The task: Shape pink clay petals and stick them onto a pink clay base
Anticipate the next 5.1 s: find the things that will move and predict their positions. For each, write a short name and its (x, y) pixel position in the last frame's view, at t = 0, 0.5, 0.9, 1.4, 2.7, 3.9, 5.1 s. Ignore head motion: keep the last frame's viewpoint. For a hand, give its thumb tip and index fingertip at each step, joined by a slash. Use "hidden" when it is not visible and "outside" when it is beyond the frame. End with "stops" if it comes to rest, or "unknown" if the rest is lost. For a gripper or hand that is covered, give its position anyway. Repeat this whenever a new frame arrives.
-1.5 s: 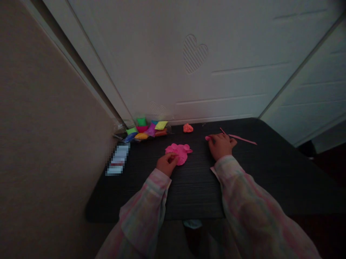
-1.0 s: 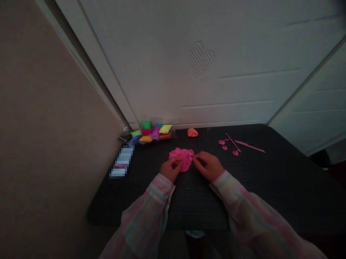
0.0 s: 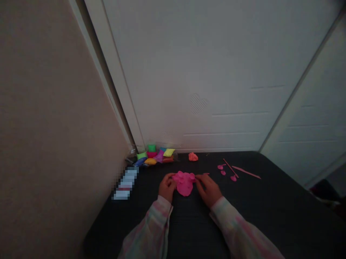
flat pink clay base: (184, 183) (183, 183) (183, 182) (186, 182) (185, 182) (186, 197) (187, 201)
pink clay petal with stem: (220, 168) (220, 168) (220, 168) (220, 168) (220, 168) (190, 171) (196, 177)
pink clay petal with stem: hidden hidden hidden (218, 175) (211, 178) stops
left hand: (177, 181)/(176, 176) (183, 186)/(183, 184) (184, 187)/(184, 182) (184, 186)/(185, 186) (190, 200)/(193, 194) (189, 220)/(197, 217) (175, 170)/(177, 169)
right hand: (198, 182)/(193, 178) (187, 188)/(184, 186) (188, 185)/(186, 185) (218, 177)/(217, 176) (226, 165)/(227, 165) (201, 172)/(199, 172) (199, 176)/(200, 174)

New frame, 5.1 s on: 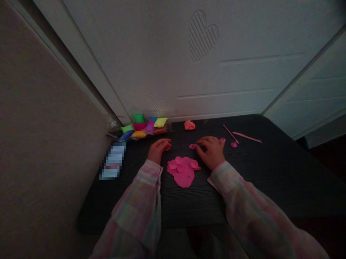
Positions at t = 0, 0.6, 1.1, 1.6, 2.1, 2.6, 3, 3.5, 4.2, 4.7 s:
pink clay petal with stem: (192, 147) (187, 146) (179, 151) (182, 153) (185, 154) (184, 154) (185, 156) (186, 155) (184, 153) (182, 152)
left hand: (168, 142)/(170, 141) (175, 148)/(176, 143) (178, 151)/(179, 148) (183, 154)/(183, 146) (185, 154)/(184, 147) (185, 154)/(184, 148) (184, 152)/(184, 148) (179, 148)/(183, 149) (183, 153)/(183, 151) (183, 153)/(182, 149)
right hand: (196, 146)/(196, 144) (196, 146)/(194, 145) (188, 153)/(186, 151) (188, 155)/(185, 154) (188, 156)/(185, 154) (188, 158)/(184, 156) (187, 158)/(184, 158) (188, 159)/(186, 158) (187, 156)/(185, 155) (188, 157)/(185, 155)

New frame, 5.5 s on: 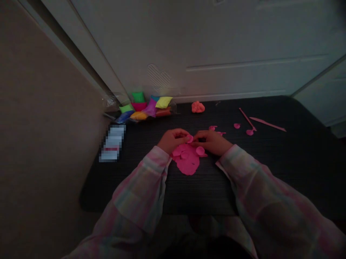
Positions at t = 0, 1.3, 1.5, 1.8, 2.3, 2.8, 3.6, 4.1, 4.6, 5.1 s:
left hand: (192, 139)/(190, 138) (186, 147)/(188, 138) (185, 155)/(189, 140) (184, 157)/(188, 143) (183, 153)/(185, 147) (184, 152)/(185, 148) (183, 149)/(181, 148) stops

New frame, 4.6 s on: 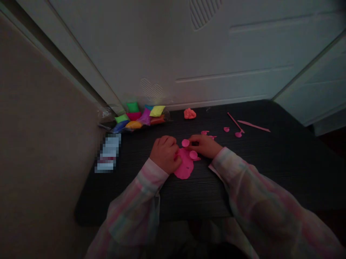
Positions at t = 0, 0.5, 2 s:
left hand: (178, 157)/(178, 154) (179, 154)/(178, 153) (198, 161)/(194, 156)

